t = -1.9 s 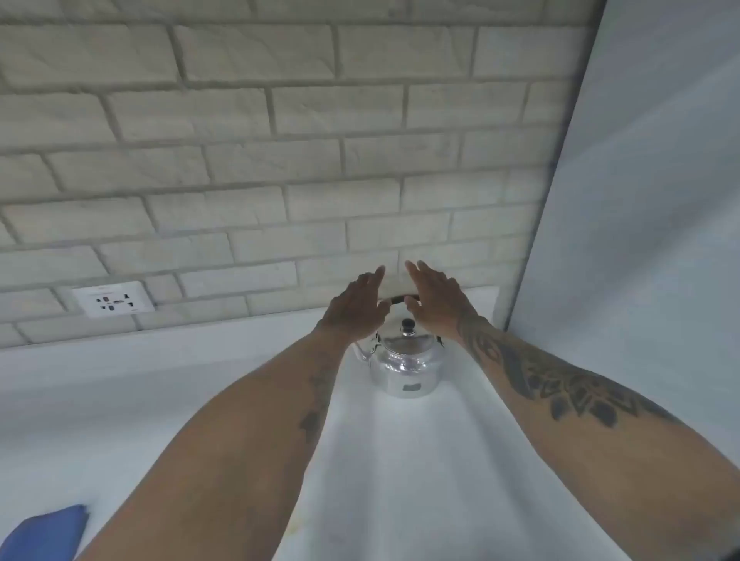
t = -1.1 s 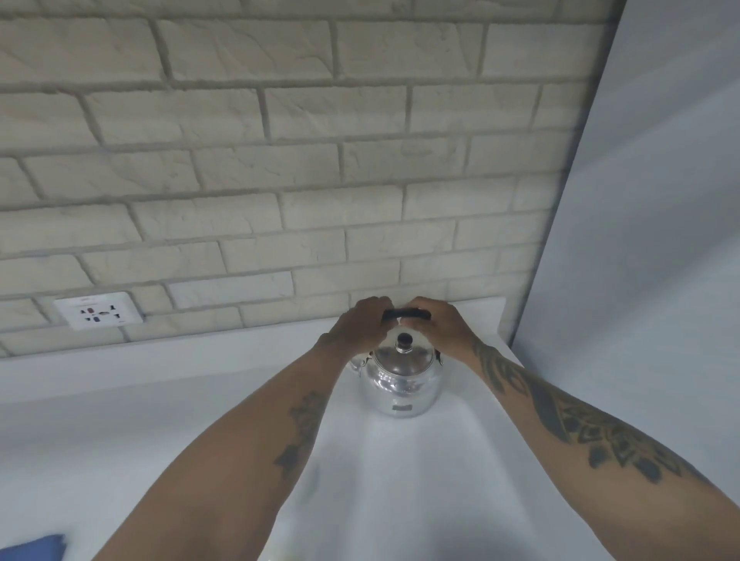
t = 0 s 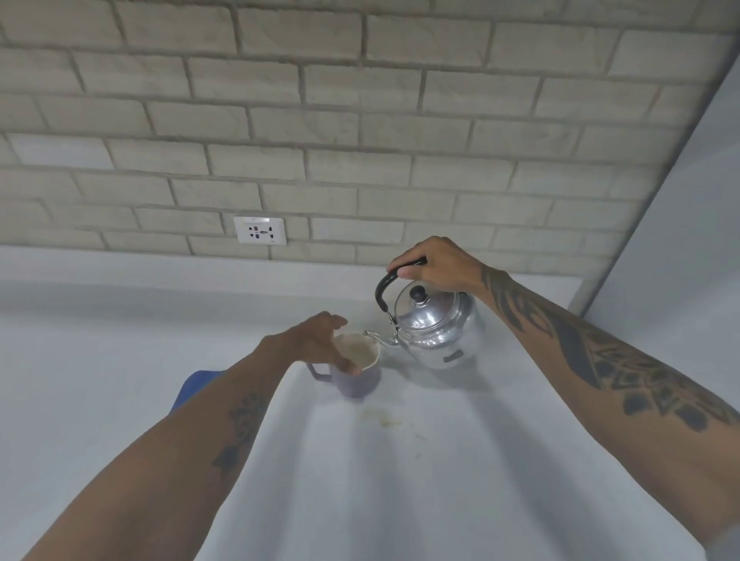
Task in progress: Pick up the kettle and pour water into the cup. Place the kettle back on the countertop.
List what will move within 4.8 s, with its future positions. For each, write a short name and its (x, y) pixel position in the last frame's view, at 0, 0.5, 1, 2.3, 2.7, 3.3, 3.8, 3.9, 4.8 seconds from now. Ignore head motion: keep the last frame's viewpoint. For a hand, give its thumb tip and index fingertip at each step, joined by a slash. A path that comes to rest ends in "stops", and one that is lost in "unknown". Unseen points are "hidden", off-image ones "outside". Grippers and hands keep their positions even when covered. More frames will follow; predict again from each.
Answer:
silver kettle with black handle: (434, 324) (435, 311) (441, 301) (447, 291) (447, 289) (447, 285) (446, 329) (447, 325) (484, 291)
left hand: (355, 373)/(344, 325) (351, 379)/(338, 360) (352, 380)/(336, 358) (351, 380)/(340, 355) (350, 381)/(337, 358) (351, 381)/(338, 356) (352, 375)/(340, 323) (358, 348)/(346, 299) (482, 229)/(479, 228)
right hand: (400, 272)/(389, 268) (389, 269)/(379, 269) (390, 263)/(379, 266) (388, 260)/(379, 260) (384, 262)/(377, 263) (388, 256)/(381, 260) (427, 261)/(417, 258) (437, 256)/(427, 252) (501, 222)/(500, 222)

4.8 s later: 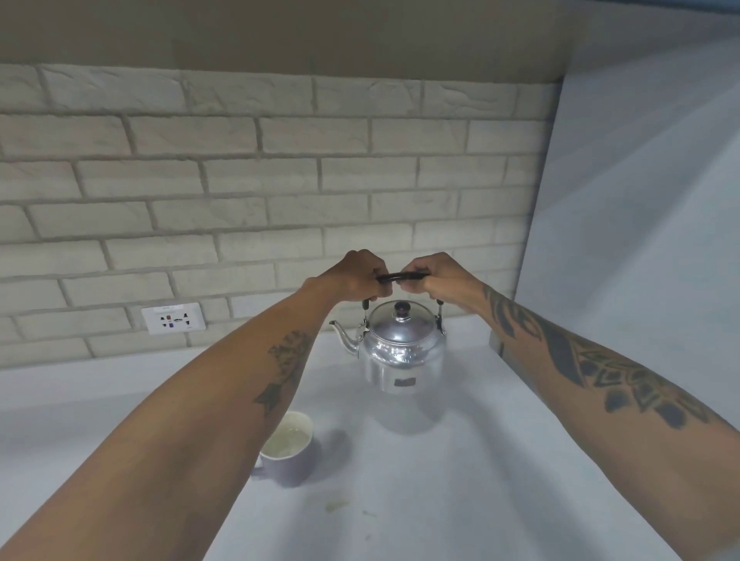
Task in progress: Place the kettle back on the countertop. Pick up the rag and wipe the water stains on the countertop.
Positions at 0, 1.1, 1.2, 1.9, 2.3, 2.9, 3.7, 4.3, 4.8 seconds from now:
silver kettle with black handle: (402, 347) (414, 377) stops
blue folded rag: (105, 532) (105, 532) (105, 532) (105, 532) (105, 532) (105, 532) outside (215, 489) (427, 506)
left hand: (387, 292)/(385, 291) (404, 333)/(402, 333) (402, 332)/(400, 333) (325, 335)/(321, 308) (205, 411)/(184, 366) (73, 543)/(49, 510) outside (194, 550)/(200, 526) outside/(420, 553)
right hand: (402, 285)/(401, 285) (420, 332)/(419, 334) (419, 332)/(416, 333) (371, 320)/(371, 297) (227, 375)/(227, 339) (103, 478)/(106, 441) (127, 519)/(141, 500) (195, 446)/(192, 434) (404, 444)/(410, 446)

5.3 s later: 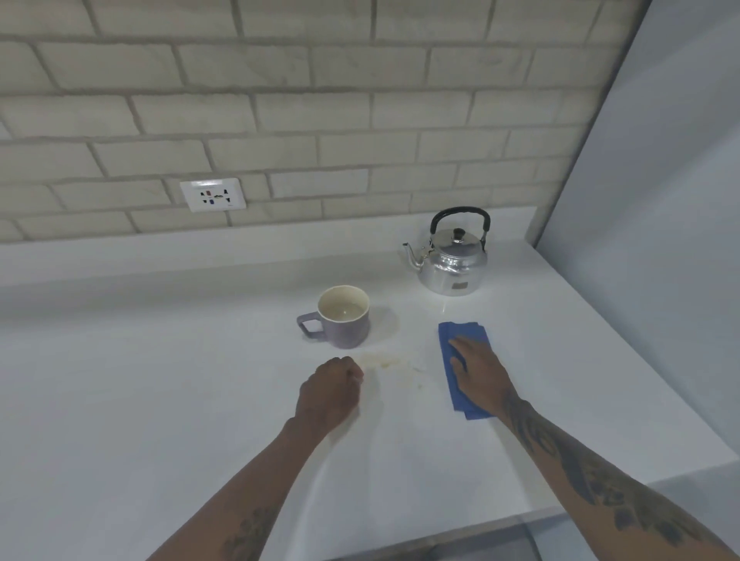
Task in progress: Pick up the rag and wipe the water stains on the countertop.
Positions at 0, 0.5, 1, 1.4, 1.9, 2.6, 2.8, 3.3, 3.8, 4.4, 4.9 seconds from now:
blue folded rag: (466, 369) (435, 367) (435, 397) (358, 456) (315, 399) (458, 347) (424, 332) (411, 396) (416, 389) (422, 387) (421, 383)
left hand: (347, 379)/(361, 379) (268, 389)/(277, 373) (264, 394)/(276, 372) (263, 395)/(274, 370) (261, 392)/(265, 364) (264, 391)/(270, 366) (264, 390)/(271, 366) (265, 395)/(272, 369) (283, 397)/(288, 375) (426, 396)/(409, 383) (428, 388)/(378, 353)
right hand: (458, 362)/(455, 346) (421, 360)/(420, 333) (426, 393)/(422, 359) (351, 463)/(335, 428) (308, 399)/(300, 367) (446, 342)/(451, 318) (411, 329)/(416, 305) (398, 391)/(400, 358) (406, 358)/(410, 334) (422, 347)/(421, 335) (418, 335)/(419, 332)

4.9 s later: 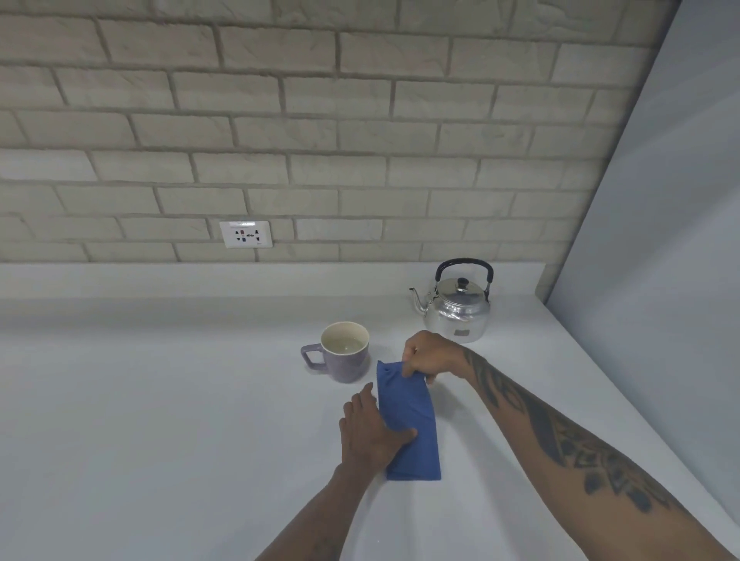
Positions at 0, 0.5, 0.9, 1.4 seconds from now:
blue folded rag: (408, 421) (344, 371) (231, 410) (196, 442)
left hand: (416, 427)/(372, 389) (350, 408)/(341, 388) (233, 449)/(216, 441) (180, 480)/(157, 470)
right hand: (409, 373)/(410, 370) (345, 323)/(343, 319) (244, 353)/(239, 349) (220, 385)/(213, 385)

